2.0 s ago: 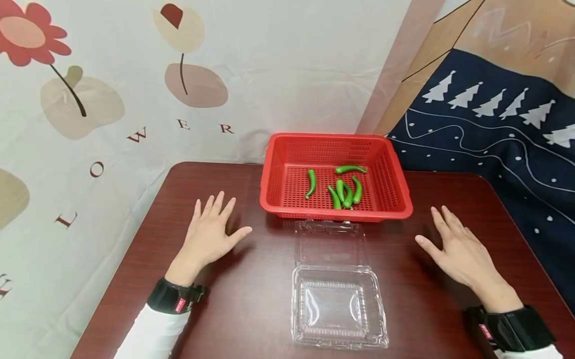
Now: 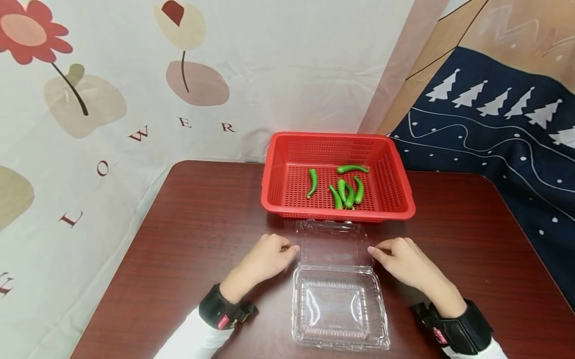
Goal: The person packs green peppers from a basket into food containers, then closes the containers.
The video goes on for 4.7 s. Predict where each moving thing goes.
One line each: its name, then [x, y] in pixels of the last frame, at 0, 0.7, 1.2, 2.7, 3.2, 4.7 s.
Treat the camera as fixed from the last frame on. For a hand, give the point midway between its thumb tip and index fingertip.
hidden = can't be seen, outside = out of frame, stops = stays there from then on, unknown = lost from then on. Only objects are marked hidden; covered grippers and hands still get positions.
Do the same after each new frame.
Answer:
right hand: [379, 259] [374, 260] [374, 262] [374, 266] [374, 272] [369, 263]

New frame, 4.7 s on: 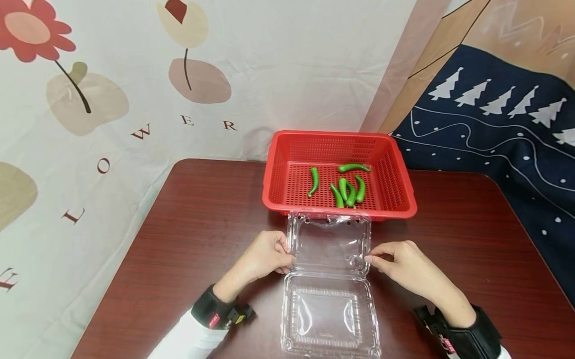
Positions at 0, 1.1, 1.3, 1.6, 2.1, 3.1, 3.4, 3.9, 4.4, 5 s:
clear plastic clamshell container: [329, 283] [306, 270] [302, 272] stops
left hand: [293, 260] [269, 258] [265, 258] stops
right hand: [370, 262] [377, 231] [380, 209] [378, 182] [362, 178] [362, 200] [361, 201] [355, 204] [356, 205] [349, 201]

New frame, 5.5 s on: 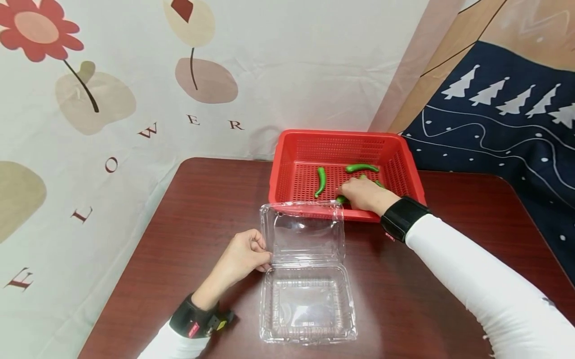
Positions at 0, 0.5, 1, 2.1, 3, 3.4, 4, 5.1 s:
pair of green peppers: [347, 198] [348, 199] [346, 195] [361, 169] [368, 175] [354, 196] [313, 253] [289, 285]
right hand: [346, 203] [351, 202] [348, 200] [357, 177] [362, 181] [348, 205] [311, 261] [296, 288]

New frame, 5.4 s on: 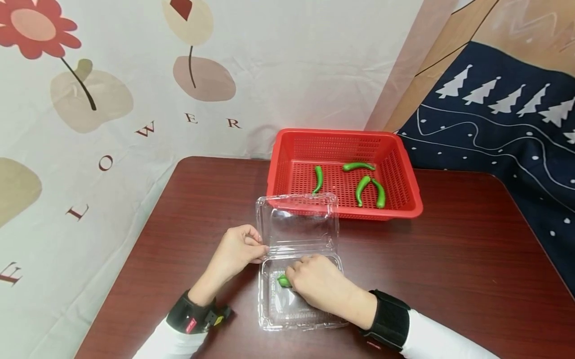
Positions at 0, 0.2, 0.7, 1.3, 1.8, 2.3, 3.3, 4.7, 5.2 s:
pair of green peppers: [288, 281] [292, 279] [293, 272] [295, 280] [294, 275] [301, 272] stops
green pepper: [381, 193] [381, 193] [381, 193] [381, 193] [381, 193] [381, 193] [381, 193] [369, 192] [368, 178]
right hand: [295, 282] [299, 280] [306, 274] [305, 288] [304, 285] [319, 242] [367, 185] [369, 199] [363, 184]

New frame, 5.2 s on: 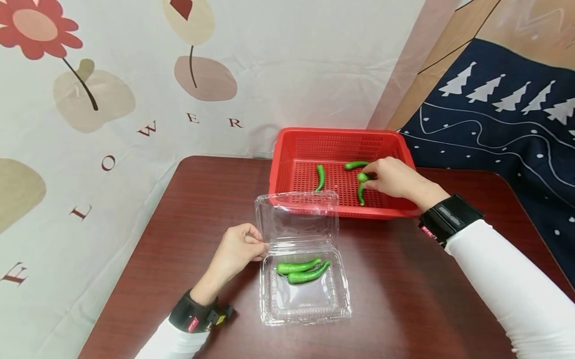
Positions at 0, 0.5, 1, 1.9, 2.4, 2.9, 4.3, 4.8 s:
green pepper: [368, 177] [366, 168] [366, 167] [354, 181] [338, 206] [319, 241] [300, 286] [301, 289]
right hand: [364, 183] [361, 173] [362, 173] [349, 187] [331, 214] [314, 251] [306, 294] [306, 295]

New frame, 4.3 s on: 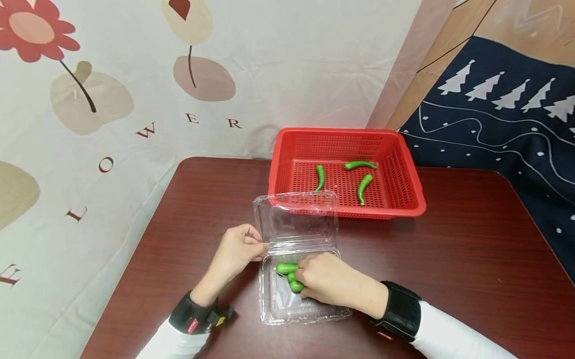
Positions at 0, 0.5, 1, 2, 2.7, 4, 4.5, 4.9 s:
green pepper: [300, 286] [300, 289] [300, 287] [311, 283] stops
green pepper: [363, 187] [363, 187] [363, 187] [363, 187] [363, 187] [356, 186] [362, 178] [358, 165]
right hand: [306, 294] [306, 295] [304, 290] [337, 166] [351, 140] [363, 180] [365, 176] [360, 166]

